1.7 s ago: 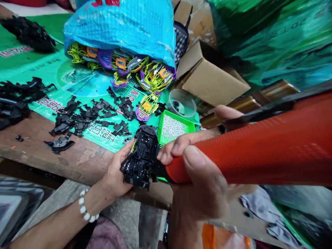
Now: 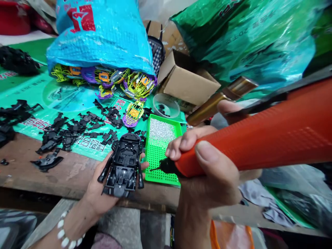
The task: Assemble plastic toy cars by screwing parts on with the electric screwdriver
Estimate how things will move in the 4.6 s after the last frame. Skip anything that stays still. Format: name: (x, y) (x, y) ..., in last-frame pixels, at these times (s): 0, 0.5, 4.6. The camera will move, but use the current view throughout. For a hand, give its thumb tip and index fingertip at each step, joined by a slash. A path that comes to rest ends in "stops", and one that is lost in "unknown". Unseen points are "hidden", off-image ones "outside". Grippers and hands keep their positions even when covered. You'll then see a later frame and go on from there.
red electric screwdriver: (257, 138) (245, 144) hidden
left hand: (117, 152)/(136, 150) (120, 154)/(140, 154) (120, 155)/(129, 153)
right hand: (196, 142)/(203, 137) (185, 152)/(214, 115) unknown

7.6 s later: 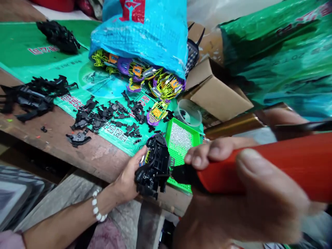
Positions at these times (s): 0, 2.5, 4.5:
purple and lime toy car with black chassis: (154, 166) (140, 155) hidden
left hand: (150, 156)/(152, 147) (142, 168)/(151, 148) (138, 165)/(140, 159)

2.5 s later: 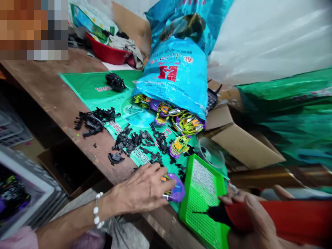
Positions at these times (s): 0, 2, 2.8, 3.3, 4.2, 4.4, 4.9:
purple and lime toy car with black chassis: (167, 187) hidden (149, 177) (172, 184) (165, 191) (169, 182) (164, 179)
black plastic car spoiler: hidden (108, 117) (161, 162) (188, 186) (183, 204) (193, 206) (183, 207)
left hand: (169, 201)/(177, 182) (163, 197)/(163, 190) (157, 168)/(160, 174) (166, 189)/(177, 183) (161, 196)/(173, 184) (167, 190)/(181, 167) (152, 187)/(178, 191)

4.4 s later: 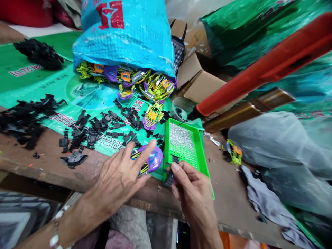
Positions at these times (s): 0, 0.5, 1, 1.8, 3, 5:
red electric screwdriver: (262, 69) (262, 69) (262, 69) (262, 69) (262, 69) outside
purple and lime toy car with black chassis: (143, 160) (135, 161) (121, 162) (124, 163) (118, 161) (136, 168)
black plastic car spoiler: (171, 173) (163, 177) (156, 174) (152, 174) (171, 178) (171, 178)
left hand: (144, 168)/(150, 140) (123, 175)/(152, 167) (135, 182)/(140, 151) (141, 182)/(138, 158) (126, 172)/(139, 169) (145, 184)/(161, 172)
right hand: (170, 162)/(167, 174) (167, 170)/(162, 180) (156, 163)/(161, 179) (146, 160)/(159, 178) (178, 150)/(172, 159) (259, 173)/(252, 176)

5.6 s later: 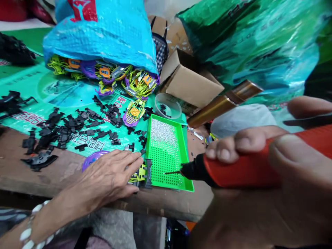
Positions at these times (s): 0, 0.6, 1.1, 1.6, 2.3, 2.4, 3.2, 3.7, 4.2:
red electric screwdriver: (267, 160) (218, 141) (217, 143) (301, 164) (286, 178) (285, 181) (296, 180) (293, 167) (291, 180)
left hand: (133, 183)/(143, 160) (135, 186)/(142, 163) (137, 185)/(142, 164) (135, 179)/(144, 160) (135, 180)/(140, 170) stops
right hand: (274, 143)/(287, 124) (191, 126)/(202, 130) (183, 137)/(201, 125) (235, 146)/(241, 135) (226, 165)/(243, 161) (225, 166)/(244, 160) (214, 163)/(242, 155) (217, 157)/(241, 149) (221, 162)/(247, 158)

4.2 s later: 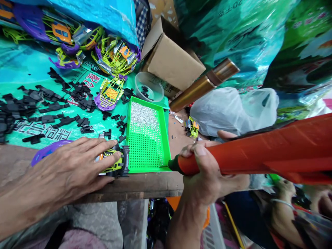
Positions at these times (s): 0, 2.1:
purple and lime toy car with black chassis: (84, 159) (91, 161)
left hand: (109, 167)/(118, 160) (111, 175)/(120, 157)

